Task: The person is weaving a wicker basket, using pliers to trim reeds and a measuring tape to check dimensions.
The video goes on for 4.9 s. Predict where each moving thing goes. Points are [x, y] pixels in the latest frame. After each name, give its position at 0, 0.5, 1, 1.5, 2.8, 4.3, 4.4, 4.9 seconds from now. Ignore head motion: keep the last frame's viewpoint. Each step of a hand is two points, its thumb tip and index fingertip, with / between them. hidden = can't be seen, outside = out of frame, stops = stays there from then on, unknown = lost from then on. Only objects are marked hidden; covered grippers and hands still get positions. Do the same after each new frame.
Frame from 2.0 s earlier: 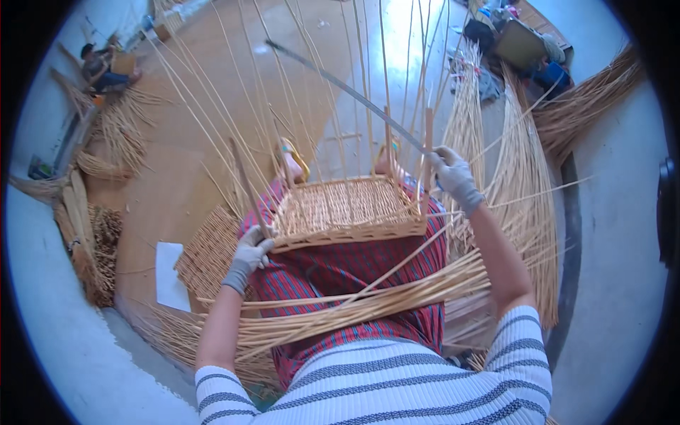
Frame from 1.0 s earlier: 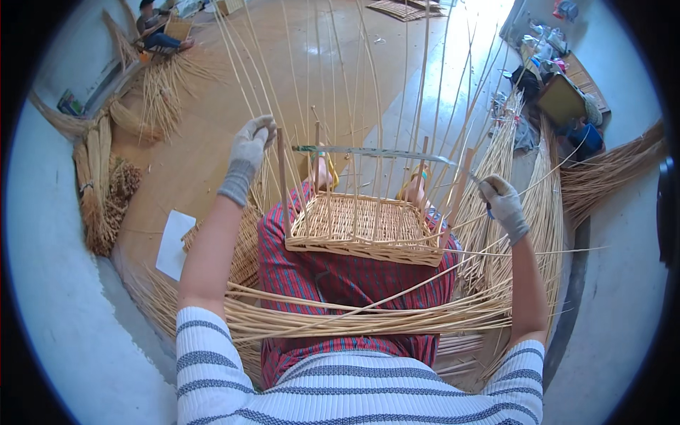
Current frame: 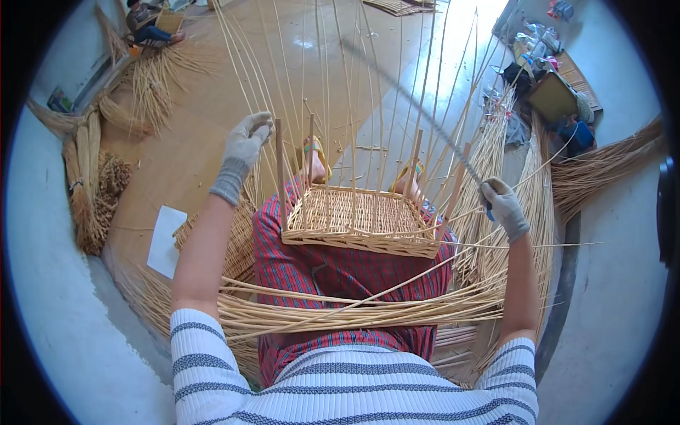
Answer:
wicker basket with upright stakes: [361, 219] [361, 219] [361, 219] [361, 219] [361, 219] [360, 223] [359, 223] [335, 221]
measuring tape: [489, 202] [479, 154] [475, 151] [464, 151] [473, 150] [406, 331] stops
long weaving reed: hidden hidden hidden hidden [507, 184] [467, 234] [486, 236] [432, 187]
left hand: [265, 127]/[268, 113] [264, 117]/[263, 105] [265, 125]/[269, 115] [252, 127]/[256, 120] [263, 117]/[266, 111] [415, 251]/[434, 216] [416, 251]/[436, 216] [368, 235]/[364, 224]
right hand: [482, 184]/[480, 188] [471, 151]/[470, 148] [469, 145]/[465, 140] [461, 148]/[452, 140] [466, 146]/[459, 138] [462, 237]/[464, 238] [476, 236]/[482, 240] [411, 201]/[414, 179]

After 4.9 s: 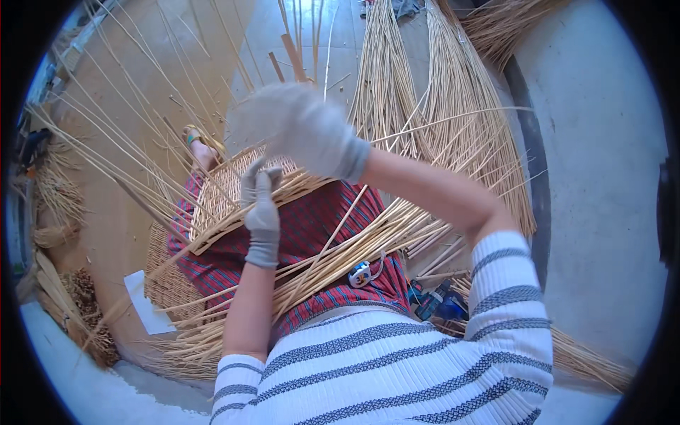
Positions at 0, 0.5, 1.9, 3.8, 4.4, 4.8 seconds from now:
wicker basket with upright stakes: [244, 194] [264, 182] [245, 190] [252, 185] [261, 184] [259, 186]
long weaving reed: [250, 133] [305, 173] [427, 132] stops
long weaving reed: hidden hidden [291, 217] [310, 172] [367, 142] [262, 111]
left hand: [273, 192]/[264, 184] [273, 146]/[275, 152] [268, 252]/[261, 241] [252, 195]/[254, 194] [286, 175]/[288, 181] [286, 175]/[292, 183]
right hand: [265, 149]/[256, 122] [318, 176]/[332, 151] [307, 202]/[309, 194] [317, 162]/[305, 166] [348, 146]/[351, 145] [261, 112]/[251, 83]

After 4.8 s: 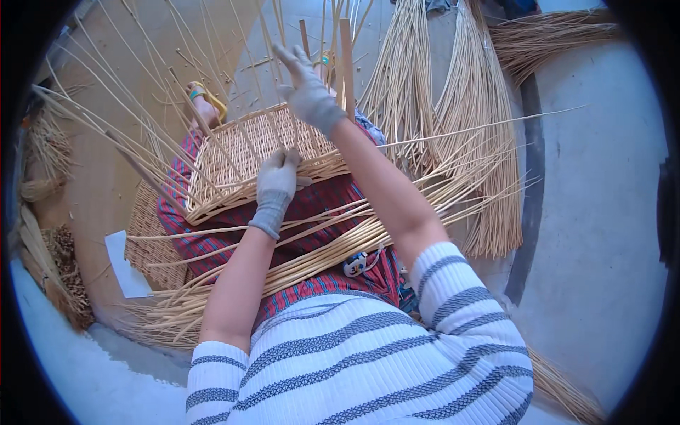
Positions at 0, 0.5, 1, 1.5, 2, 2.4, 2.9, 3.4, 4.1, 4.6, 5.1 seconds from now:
wicker basket with upright stakes: [266, 157] [260, 158] [265, 161] [257, 160] [265, 168] [261, 160] [248, 162] [234, 164] [242, 159] [246, 156] [247, 156]
long weaving reed: [289, 80] [312, 112] [440, 129] stops
long weaving reed: hidden hidden hidden hidden [291, 220] [291, 220] [298, 219] [306, 167] [327, 176] [284, 128] [320, 144]
left hand: [295, 150]/[299, 159] [294, 144]/[298, 156] [310, 154]/[292, 156] [322, 170]/[313, 149] [270, 184]/[245, 149] [245, 179]/[251, 168] [247, 190]/[241, 169] [186, 224]/[186, 216] [203, 198]/[198, 184] [241, 180]/[242, 185] [238, 172]/[239, 179]
right hand: [281, 80]/[277, 47] [292, 91]/[323, 66] [385, 149]/[379, 150] [295, 111]/[299, 113] [286, 145]/[289, 121] [262, 168]/[292, 158] [292, 222]/[298, 215] [316, 173]/[316, 163] [315, 175]/[320, 174] [277, 143]/[277, 131] [313, 146]/[294, 142]

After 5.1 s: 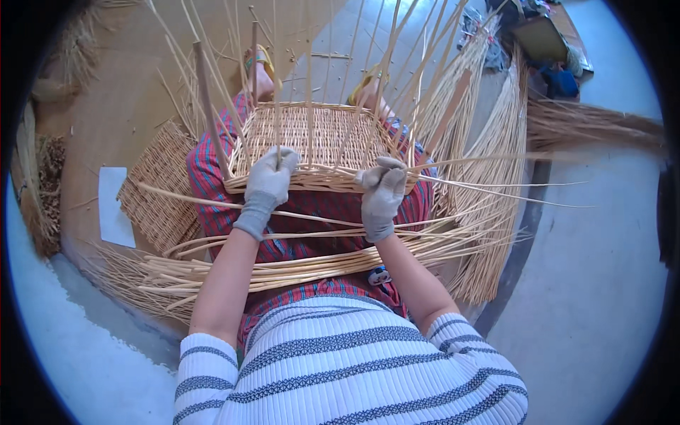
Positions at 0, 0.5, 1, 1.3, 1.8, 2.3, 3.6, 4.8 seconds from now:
wicker basket with upright stakes: [317, 146] [329, 149] [332, 149] [339, 154] [337, 151] [321, 147] stops
long weaving reed: [409, 168] [443, 178] [461, 186] [470, 187] [498, 183] [498, 183] [498, 183] hidden
long weaving reed: [319, 219] [319, 219] [319, 219] [319, 219] [319, 219] [310, 211] [387, 188] [296, 89]
left hand: [299, 156]/[293, 163] [342, 154]/[335, 149] [351, 155]/[339, 166] [354, 138]/[334, 122] [391, 159]/[387, 164] [284, 211]/[272, 212] [243, 169]/[238, 153] [267, 151]/[267, 163]
right hand: [397, 165]/[379, 154] [409, 171]/[411, 173] [439, 173]/[436, 164] [428, 170]/[434, 163] [430, 105]/[457, 72] [381, 204]/[381, 193] [387, 193]/[397, 191] [277, 83]/[284, 59]

